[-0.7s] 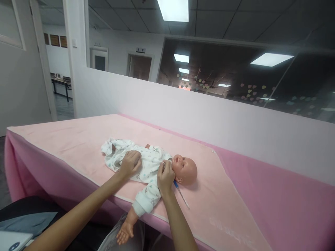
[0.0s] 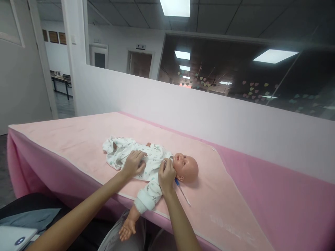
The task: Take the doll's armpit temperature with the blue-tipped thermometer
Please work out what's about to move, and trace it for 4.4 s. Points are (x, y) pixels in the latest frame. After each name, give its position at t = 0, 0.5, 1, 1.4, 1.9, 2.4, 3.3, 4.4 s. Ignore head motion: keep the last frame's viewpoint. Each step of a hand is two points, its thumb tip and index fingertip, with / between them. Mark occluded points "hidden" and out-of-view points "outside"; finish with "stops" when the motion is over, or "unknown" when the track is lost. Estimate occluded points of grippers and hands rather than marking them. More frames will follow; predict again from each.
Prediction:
left hand: (142, 162)/(147, 157) (141, 158)/(144, 154) (142, 157)/(145, 155) (141, 157)/(145, 156) (138, 159)/(141, 158) (153, 150)/(156, 150) (162, 145)/(164, 148) (156, 152)/(157, 151)
right hand: (164, 161)/(162, 160) (165, 161)/(162, 161) (165, 161)/(163, 160) (165, 161)/(163, 160) (165, 162)/(164, 158) (191, 203)/(189, 204) (170, 152)/(166, 152) (193, 155)/(189, 156)

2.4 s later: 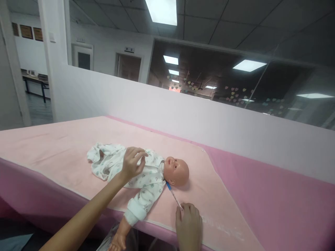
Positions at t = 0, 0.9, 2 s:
left hand: (143, 155)/(146, 155) (152, 150)/(155, 152) (146, 157)/(148, 155)
right hand: (182, 206)/(180, 207) (160, 156)/(157, 156) (183, 158)/(179, 159)

